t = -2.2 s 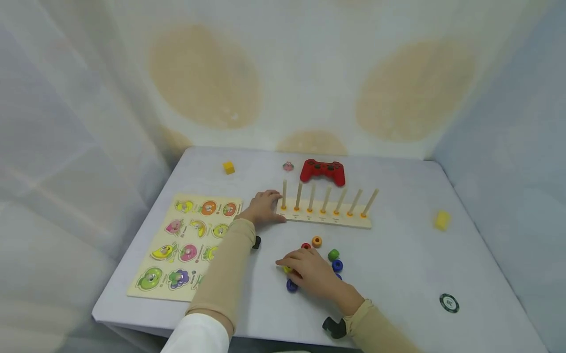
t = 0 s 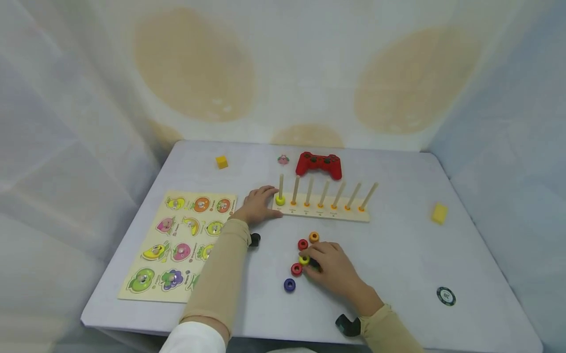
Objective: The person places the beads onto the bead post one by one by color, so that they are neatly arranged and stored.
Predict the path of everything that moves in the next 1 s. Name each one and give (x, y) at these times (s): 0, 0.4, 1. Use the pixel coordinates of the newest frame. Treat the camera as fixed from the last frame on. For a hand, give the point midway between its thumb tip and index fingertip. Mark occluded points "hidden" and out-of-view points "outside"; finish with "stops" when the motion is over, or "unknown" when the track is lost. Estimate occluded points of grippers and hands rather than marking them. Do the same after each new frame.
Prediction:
yellow bead: (304, 260) (307, 242) (284, 175)
right hand: (304, 262) (308, 242) (285, 177)

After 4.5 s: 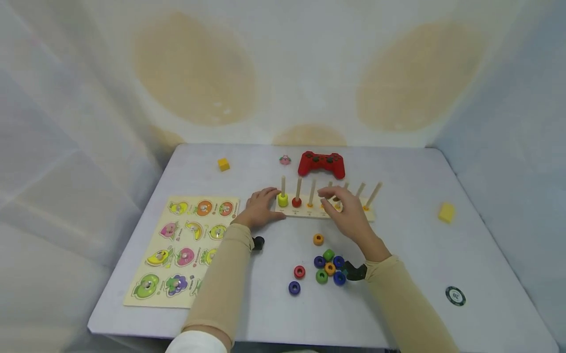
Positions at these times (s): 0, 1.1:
red bead: (299, 272) (306, 221)
right hand: (322, 197) (306, 220)

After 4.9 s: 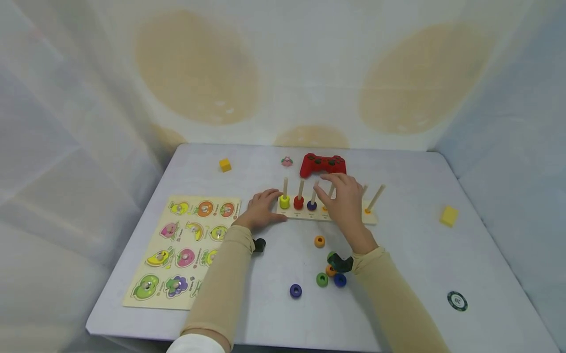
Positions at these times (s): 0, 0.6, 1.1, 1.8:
purple bead: (295, 291) (295, 291) (294, 287) (317, 189)
right hand: (319, 183) (298, 278) (298, 289) (319, 193)

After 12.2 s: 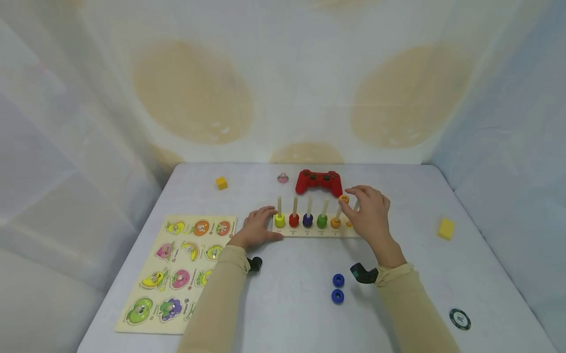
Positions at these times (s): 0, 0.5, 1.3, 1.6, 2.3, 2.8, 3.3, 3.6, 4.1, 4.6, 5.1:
orange bead: (344, 199) (337, 220) stops
blue bead: (338, 280) (338, 280) (339, 277) (341, 272) (363, 197) (361, 196) (350, 223) stops
blue bead: (337, 296) (337, 296) (337, 296) (337, 296) (337, 296) (337, 296) (337, 296) (337, 296) (340, 288) (369, 206) (362, 198)
right hand: (345, 197) (357, 233) (337, 276) (341, 271) (365, 200) (363, 200) (366, 205) (345, 261) (339, 289) (369, 210) (363, 200)

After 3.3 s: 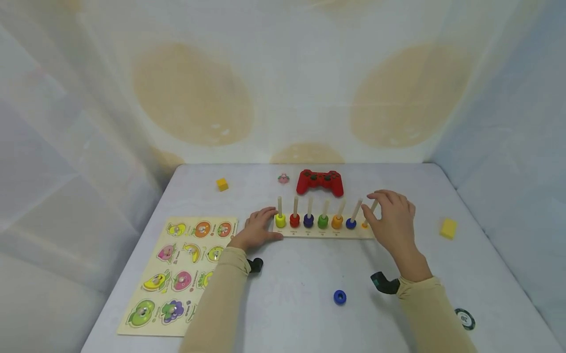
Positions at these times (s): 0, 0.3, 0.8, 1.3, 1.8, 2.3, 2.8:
blue bead: (340, 297) (340, 297) (341, 289) (370, 207) (363, 199) stops
right hand: (367, 205) (347, 262) (341, 290) (370, 210) (364, 200) stops

